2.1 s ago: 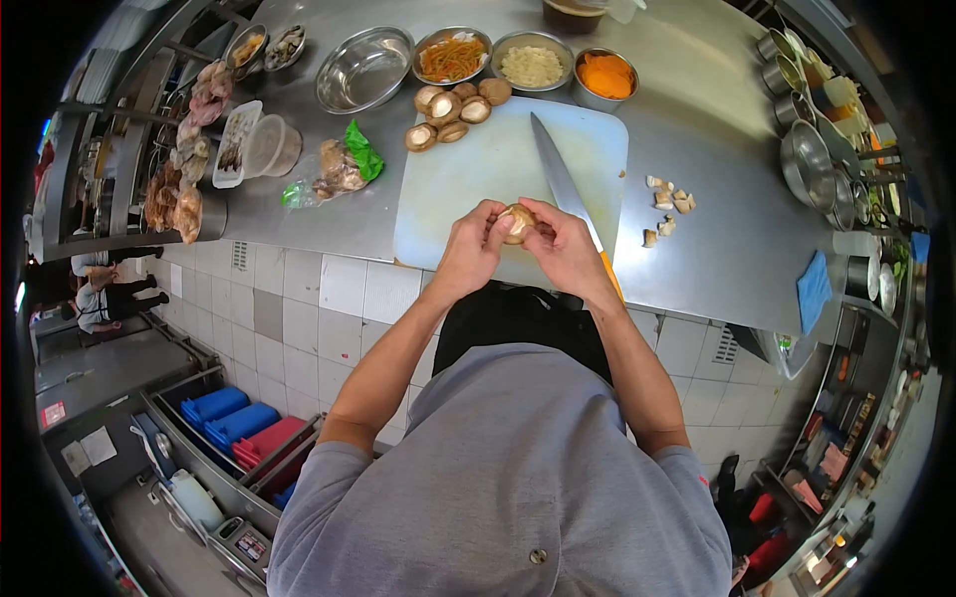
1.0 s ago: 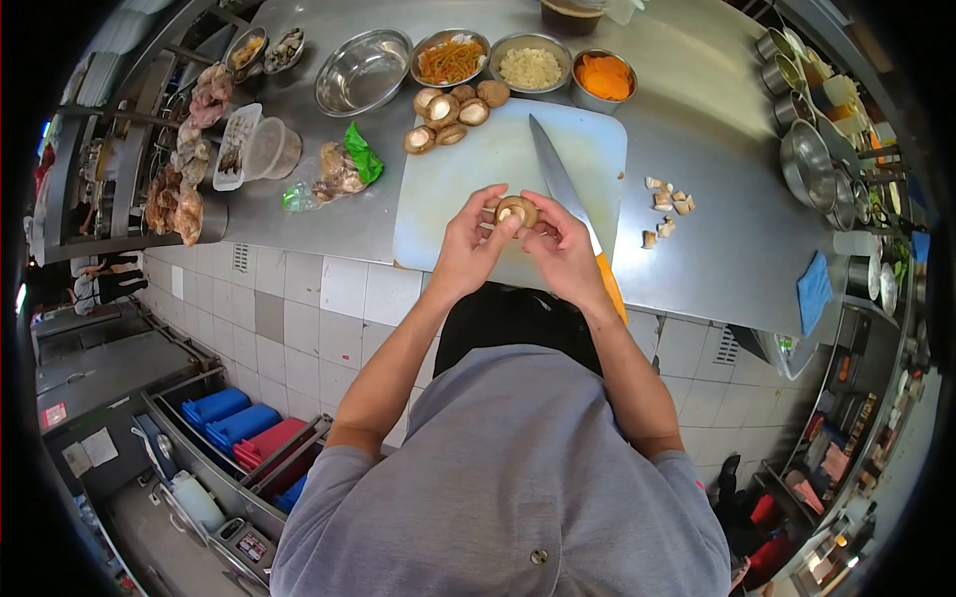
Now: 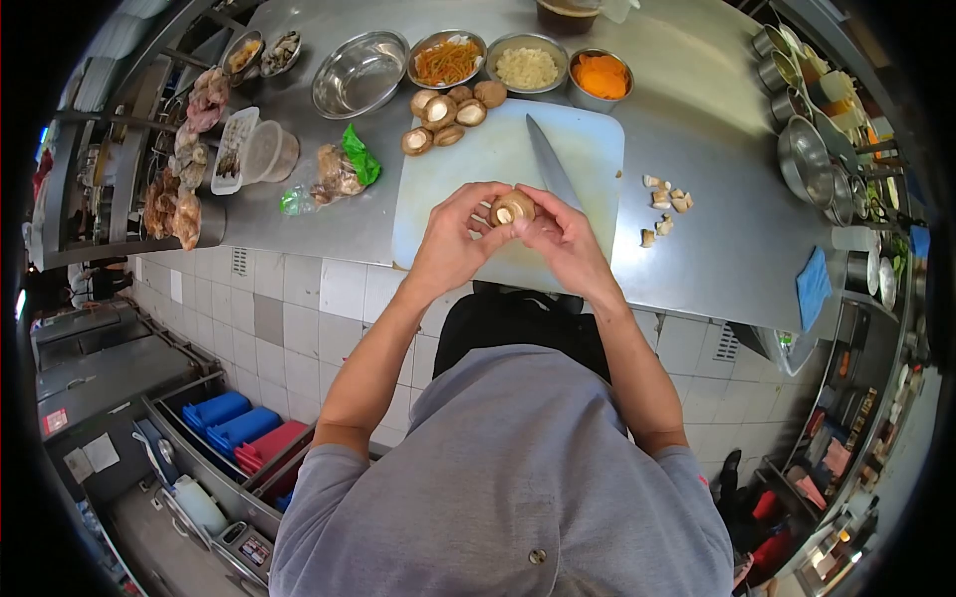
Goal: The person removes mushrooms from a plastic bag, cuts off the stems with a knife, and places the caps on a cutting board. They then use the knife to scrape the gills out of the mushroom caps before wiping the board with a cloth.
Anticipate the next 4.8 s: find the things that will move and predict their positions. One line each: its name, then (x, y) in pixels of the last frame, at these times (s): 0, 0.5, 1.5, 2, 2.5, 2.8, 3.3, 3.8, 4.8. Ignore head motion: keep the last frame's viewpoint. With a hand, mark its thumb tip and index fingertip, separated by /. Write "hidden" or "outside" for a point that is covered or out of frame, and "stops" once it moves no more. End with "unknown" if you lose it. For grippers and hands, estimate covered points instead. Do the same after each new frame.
brown shiitake mushroom: (511, 209) (511, 220) (508, 238) (483, 237) (482, 188) (473, 128) stops
left hand: (514, 225)/(510, 186) (512, 214)/(508, 214) (511, 257)/(501, 223) (480, 243)/(476, 222) (409, 230)/(406, 220) (397, 241)/(391, 234) (404, 234)/(404, 235) (316, 201)/(322, 193) (350, 181)/(344, 169)
right hand: (516, 220)/(515, 188) (512, 236)/(505, 199) (513, 250)/(500, 229) (492, 247)/(481, 231) (486, 193)/(487, 177) (490, 135)/(499, 123) (498, 232)/(498, 226) (612, 184)/(620, 172) (363, 192)/(359, 154)

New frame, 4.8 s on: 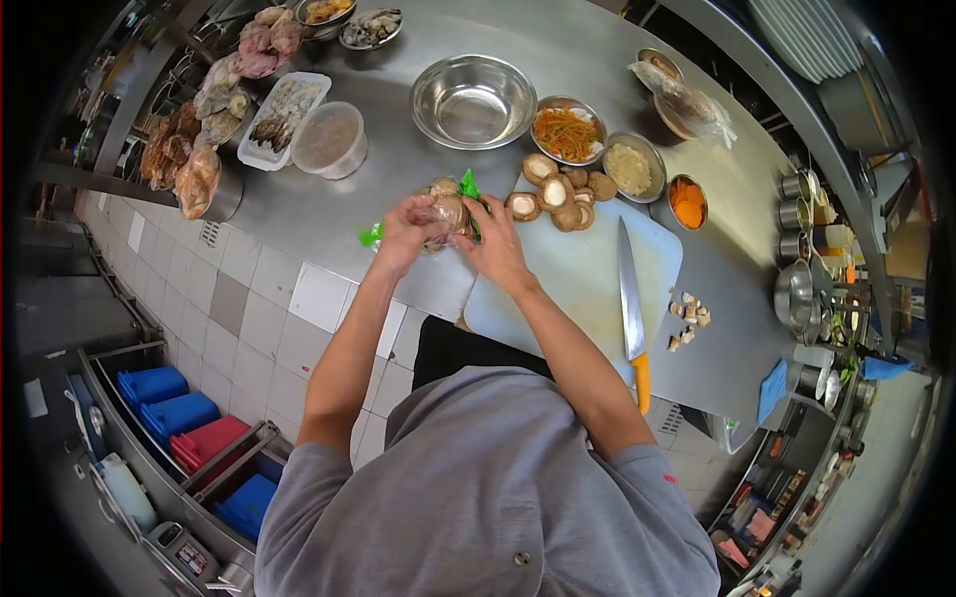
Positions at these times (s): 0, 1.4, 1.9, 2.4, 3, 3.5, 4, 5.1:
brown shiitake mushroom: (451, 213) (528, 270) (642, 302) (686, 317) (687, 318) (696, 329) (680, 334) (665, 321)
left hand: (445, 223)/(437, 205) (521, 284)/(520, 248) (639, 310)/(635, 271) (678, 320)/(686, 289) (682, 313)/(695, 295) (683, 333)/(696, 320) (670, 335)/(672, 324) (659, 314)/(654, 307)
right hand: (456, 241)/(466, 199) (540, 274)/(529, 247) (646, 316)/(649, 282) (687, 323)/(688, 291) (683, 320)/(682, 290) (700, 322)/(695, 296) (685, 324)/(676, 302) (663, 322)/(663, 290)

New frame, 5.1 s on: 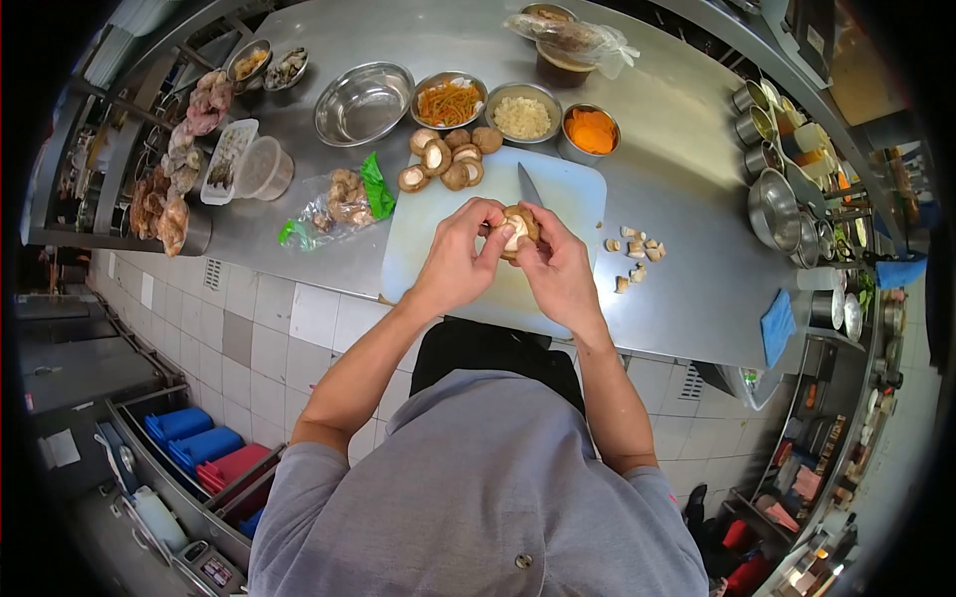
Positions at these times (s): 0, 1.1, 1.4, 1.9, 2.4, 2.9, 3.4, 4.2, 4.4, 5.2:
brown shiitake mushroom: (515, 233) (534, 237) (539, 243) (533, 244) (538, 237) (518, 247) stops
blue cloth: (775, 325) (775, 325) (775, 325) (775, 325) (775, 325) (775, 325) (775, 325) (776, 324) (753, 311) (713, 297)
pale mushroom stem: hidden hidden hidden hidden (510, 208) (504, 200) (628, 232) stops
left hand: (508, 228)/(501, 222) (519, 255)/(532, 232) (522, 259)/(544, 238) (525, 243)/(528, 231) (507, 201)/(512, 205) (510, 201)/(506, 197) (643, 204)/(650, 212) (682, 292)/(676, 287) (695, 292)/(685, 286) (715, 316)/(712, 304)
right hand: (520, 237)/(519, 206) (538, 242)/(534, 210) (537, 257)/(536, 220) (541, 256)/(529, 221) (547, 246)/(545, 213) (526, 265)/(537, 243) (706, 352)/(715, 343) (758, 320)/(764, 317) (745, 324)/(746, 318) (728, 295)/(730, 290)

